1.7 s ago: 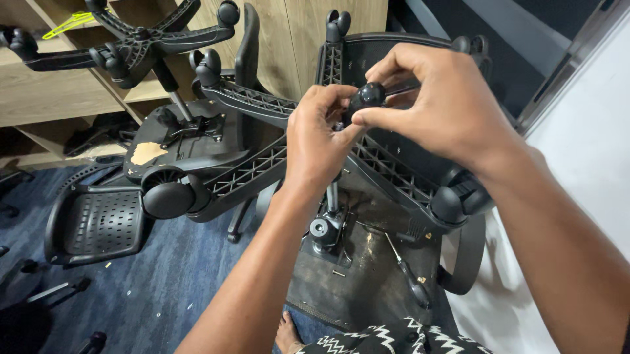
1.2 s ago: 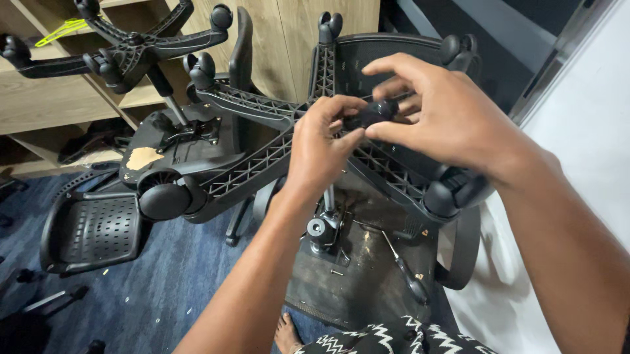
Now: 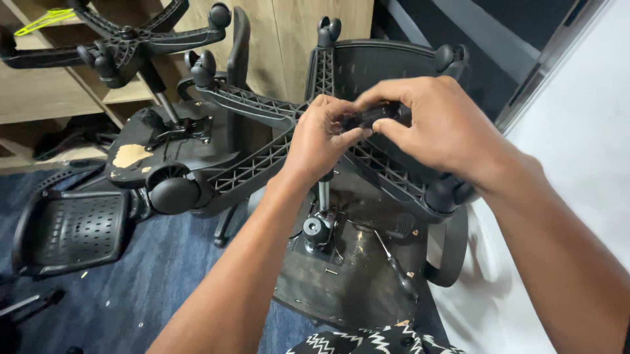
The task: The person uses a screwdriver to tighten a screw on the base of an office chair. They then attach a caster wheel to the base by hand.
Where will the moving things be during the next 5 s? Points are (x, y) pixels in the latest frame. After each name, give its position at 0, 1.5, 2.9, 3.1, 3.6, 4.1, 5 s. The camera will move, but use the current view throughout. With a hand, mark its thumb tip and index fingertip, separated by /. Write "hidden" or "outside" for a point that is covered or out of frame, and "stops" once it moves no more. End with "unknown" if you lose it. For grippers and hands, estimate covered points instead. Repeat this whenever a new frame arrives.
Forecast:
black-handled screwdriver: (370, 116) (361, 104) (355, 99) (340, 100) (339, 92) (320, 100) (328, 117)
left hand: (368, 133)/(361, 105) (358, 125)/(349, 112) (346, 123)/(340, 102) (345, 119)/(338, 105) (347, 114)/(333, 87) (326, 119)/(314, 92) (327, 140)/(312, 112)
right hand: (378, 124)/(364, 101) (352, 114)/(348, 81) (351, 96)/(380, 100) (335, 119)/(321, 81) (332, 89)/(343, 69) (322, 100)/(324, 75) (338, 85)/(339, 97)

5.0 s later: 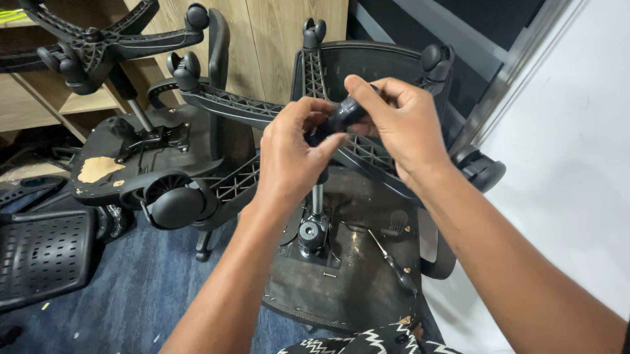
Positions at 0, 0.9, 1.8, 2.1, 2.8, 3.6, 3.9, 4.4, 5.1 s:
black-handled screwdriver: (343, 115) (343, 114) (352, 111) (354, 117) (356, 111) (341, 105) (340, 103) (348, 112) (355, 117)
left hand: (342, 138)/(326, 110) (325, 130)/(325, 126) (337, 135)/(324, 120) (340, 146)/(327, 127) (335, 137)/(330, 123) (323, 143)/(314, 122) (321, 134)/(318, 119) (329, 145)/(320, 123) (329, 141)/(325, 126)
right hand: (354, 83)/(351, 96) (367, 93)/(355, 81) (369, 98)/(357, 91) (373, 93)/(368, 99) (365, 94)/(356, 91) (360, 94)/(354, 84) (361, 93)/(354, 76) (362, 88)/(364, 86) (371, 98)/(362, 93)

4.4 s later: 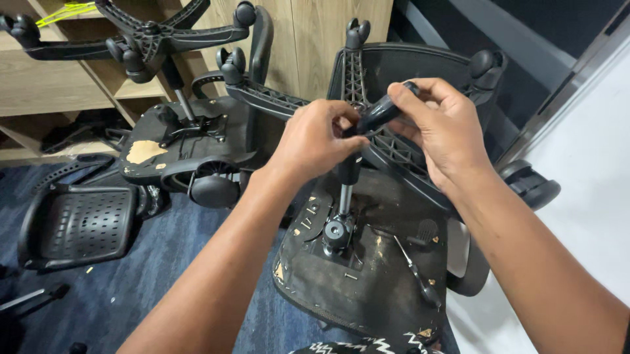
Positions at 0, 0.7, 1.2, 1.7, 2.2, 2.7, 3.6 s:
black-handled screwdriver: (379, 114) (386, 120) (389, 122) (386, 129) (382, 123) (380, 116) (389, 121)
left hand: (357, 147)/(349, 124) (357, 142)/(354, 127) (358, 149)/(355, 130) (353, 159)/(352, 135) (349, 153)/(350, 133) (345, 138)/(348, 129) (367, 136)/(363, 138)
right hand: (396, 90)/(398, 88) (405, 100)/(395, 95) (404, 102)/(397, 97) (402, 111)/(396, 100) (407, 106)/(398, 95) (402, 101)/(396, 85) (408, 104)/(396, 91)

